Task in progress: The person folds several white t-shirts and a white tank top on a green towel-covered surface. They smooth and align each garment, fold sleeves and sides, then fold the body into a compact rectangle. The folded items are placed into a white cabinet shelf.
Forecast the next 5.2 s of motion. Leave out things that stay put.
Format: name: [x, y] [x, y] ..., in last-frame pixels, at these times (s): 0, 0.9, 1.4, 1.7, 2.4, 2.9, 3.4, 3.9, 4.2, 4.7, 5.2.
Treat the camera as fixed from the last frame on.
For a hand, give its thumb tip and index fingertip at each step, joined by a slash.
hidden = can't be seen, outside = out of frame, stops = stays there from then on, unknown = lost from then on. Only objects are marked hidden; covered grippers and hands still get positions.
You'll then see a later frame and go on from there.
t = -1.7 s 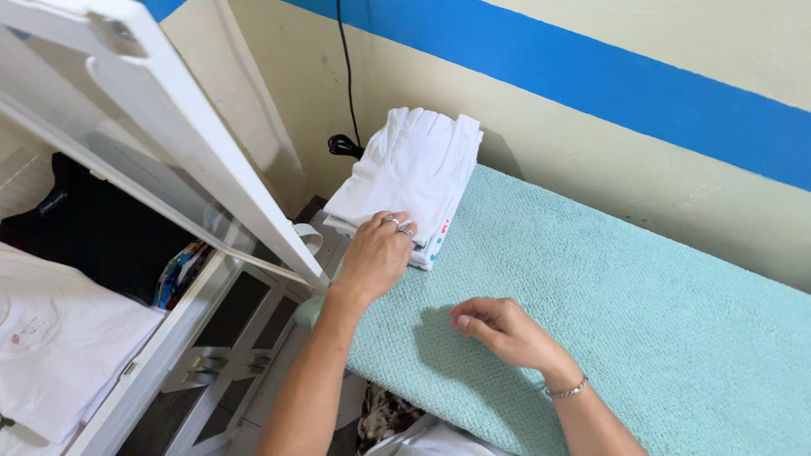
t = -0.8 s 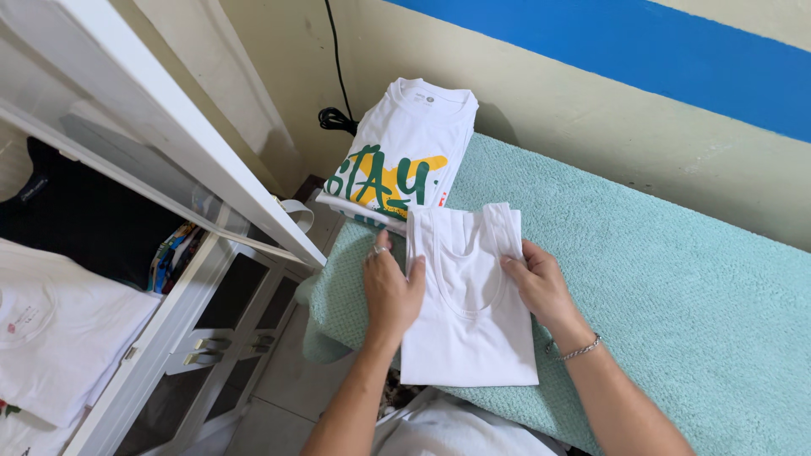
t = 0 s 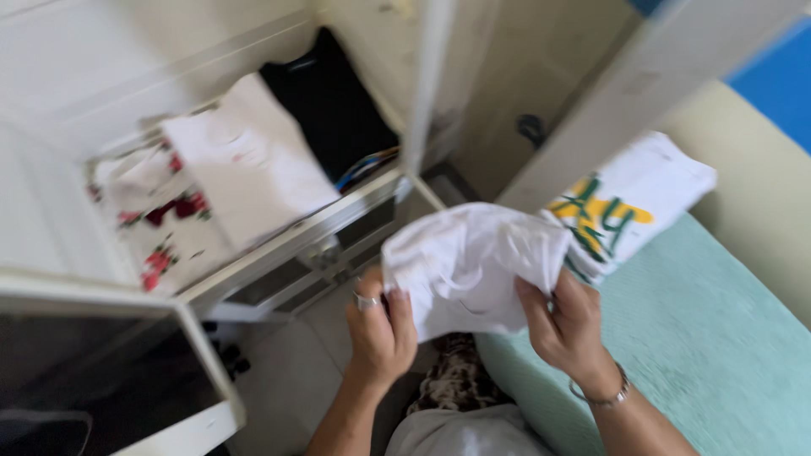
folded white tank top: [469, 269] [237, 159] [221, 139] [247, 145] [247, 138] stops
white t-shirt with green and yellow STAY print: [627, 209] [627, 209] [627, 209] [627, 209] [627, 209] [605, 183] [579, 327] [595, 319] [452, 253] [217, 187] [173, 182]
left hand: [397, 286]/[395, 272] [205, 163]/[180, 161] [219, 156]/[181, 141] [278, 113]/[254, 84] [527, 271]/[528, 262] [596, 230]/[605, 219] [615, 428]/[608, 408] [569, 283]/[566, 278] [400, 253]/[398, 249] [152, 176]/[138, 167] [132, 181]/[119, 176]
right hand: [527, 283]/[523, 270] [280, 155]/[289, 124] [271, 160]/[274, 123] [282, 209]/[283, 171] [518, 316]/[521, 311] [606, 334]/[588, 331] [630, 323]/[624, 308] [650, 330]/[644, 318] [500, 262]/[496, 249] [256, 177]/[250, 159] [223, 208]/[209, 177]

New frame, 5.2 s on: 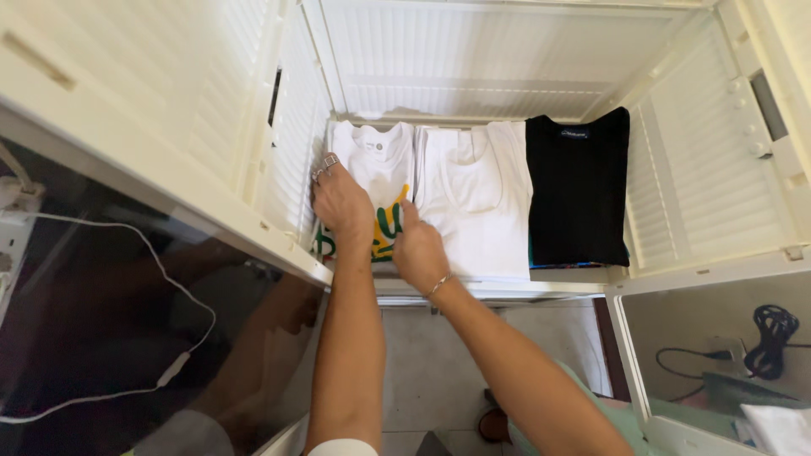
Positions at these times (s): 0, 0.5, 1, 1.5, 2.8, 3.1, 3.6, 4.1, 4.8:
white t-shirt with green and yellow STAY print: [375, 193] [359, 197] [371, 188] [347, 195] stops
folded white tank top with red label: [779, 428] [779, 428] [779, 428] [779, 428] outside outside [663, 444] [483, 173] [452, 172]
left hand: [342, 174]/[333, 162] [397, 165]/[377, 143] [409, 215]/[361, 186] [530, 343]/[513, 332] outside outside [629, 429]/[635, 412] [431, 117]/[416, 98] [426, 142]/[392, 122]
right hand: [404, 237]/[407, 202] [394, 271]/[395, 246] [445, 324]/[449, 298] outside outside outside outside [554, 156]/[551, 141] [499, 188]/[528, 167]

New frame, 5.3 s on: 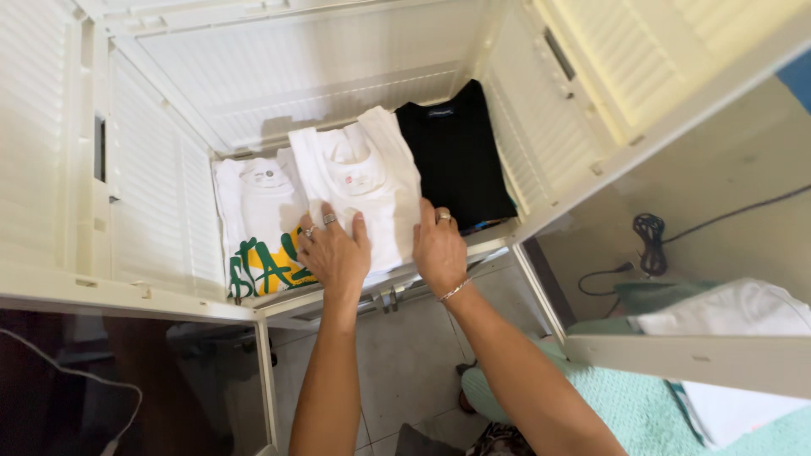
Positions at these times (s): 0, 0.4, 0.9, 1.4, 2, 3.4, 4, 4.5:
folded white tank top with red label: [365, 193] [350, 204] [350, 204] [350, 204] [350, 204] hidden hidden hidden
folded white tank top: [732, 332] [732, 332] [743, 330] outside outside [362, 192] [375, 195] [390, 199]
left hand: [357, 219]/[320, 205] [536, 347]/[529, 332] [712, 391]/[716, 384] outside [686, 443]/[677, 431] [383, 162]/[363, 133] [403, 223]/[379, 196] [651, 441]/[653, 429]
right hand: [418, 225]/[426, 198] [529, 398]/[536, 387] outside outside outside [390, 218]/[403, 182] [443, 361]/[447, 327] [704, 449]/[699, 432]

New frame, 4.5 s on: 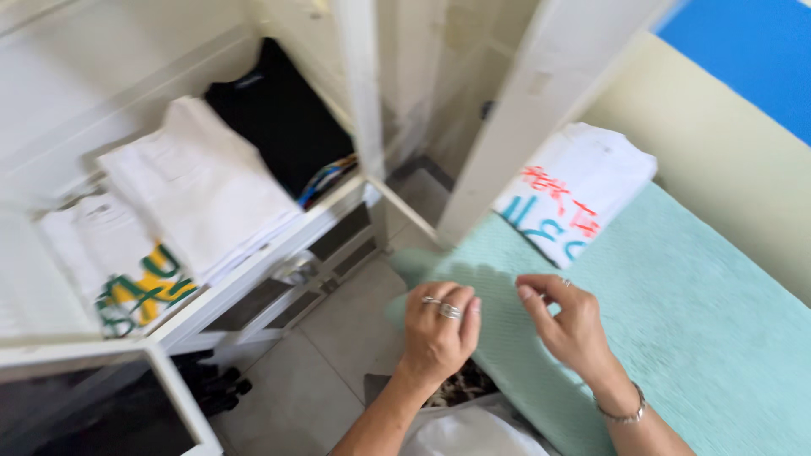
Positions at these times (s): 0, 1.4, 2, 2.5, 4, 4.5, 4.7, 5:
folded white tank top: [200, 190] [200, 190] [200, 190] [200, 190] [158, 176] [194, 166] [196, 172] [201, 178]
white t-shirt with red and teal BREAK THE RULES print: [577, 194] [593, 337] [318, 271] [151, 229] [109, 252] [126, 242] stops
left hand: [470, 301]/[465, 290] [543, 306]/[513, 273] [256, 285]/[262, 273] [77, 226]/[75, 227] [125, 189]/[96, 178] [247, 248]/[205, 200] stops
right hand: [522, 291]/[522, 281] [633, 330]/[642, 314] [347, 255]/[341, 235] [190, 218]/[187, 186] [196, 266]/[183, 226] [279, 226]/[242, 190] stops

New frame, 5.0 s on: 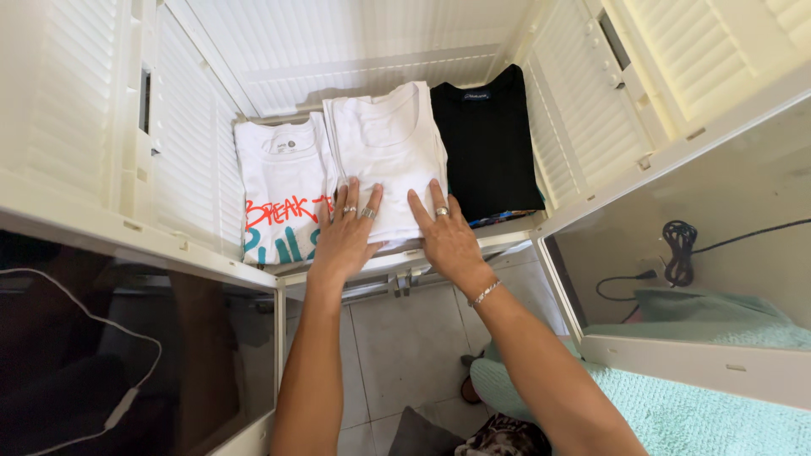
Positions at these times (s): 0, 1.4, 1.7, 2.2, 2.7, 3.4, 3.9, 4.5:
folded white tank top: [387, 165] [442, 178] [442, 178] hidden hidden hidden hidden hidden
white-framed translucent cabinet door: [691, 260] [608, 132] [564, 135] [638, 264] hidden hidden hidden hidden
white-framed translucent cabinet door: [133, 348] [254, 131] [234, 104] hidden hidden hidden hidden hidden
left hand: [387, 244]/[378, 183] [415, 313]/[372, 270] [440, 250]/[411, 206] [679, 435]/[690, 405] outside outside outside unknown
right hand: [424, 233]/[412, 188] [486, 294]/[505, 245] [450, 270]/[453, 218] [648, 442]/[675, 401] outside outside outside unknown

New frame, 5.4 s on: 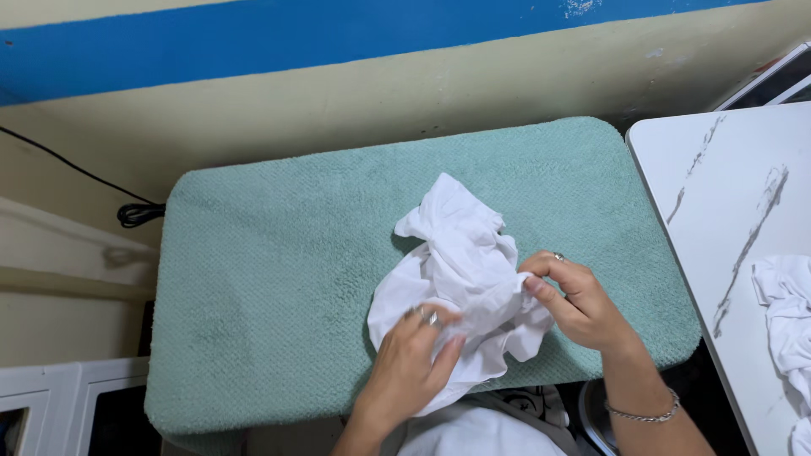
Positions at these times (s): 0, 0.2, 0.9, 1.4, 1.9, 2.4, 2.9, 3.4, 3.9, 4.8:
crumpled white garment: [456, 291] [446, 299] [442, 319] [449, 323] [440, 325] [419, 312] [420, 303] [416, 306] [413, 281] [439, 258]
left hand: [460, 342]/[456, 324] [478, 311]/[477, 307] [454, 352]/[446, 322] [429, 332]/[428, 309] [427, 297]/[437, 286] [400, 261]/[410, 250] [398, 251]/[402, 239] [391, 236]/[395, 238] [372, 203]/[368, 213] [378, 255]/[363, 201]
right hand: [530, 285]/[522, 290] [515, 295]/[513, 284] [476, 305]/[471, 279] [472, 285]/[465, 278] [460, 270]/[444, 259] [445, 300]/[438, 294] [468, 262]/[455, 255] [443, 266]/[435, 248] [447, 221]/[445, 235] [517, 190]/[504, 170]

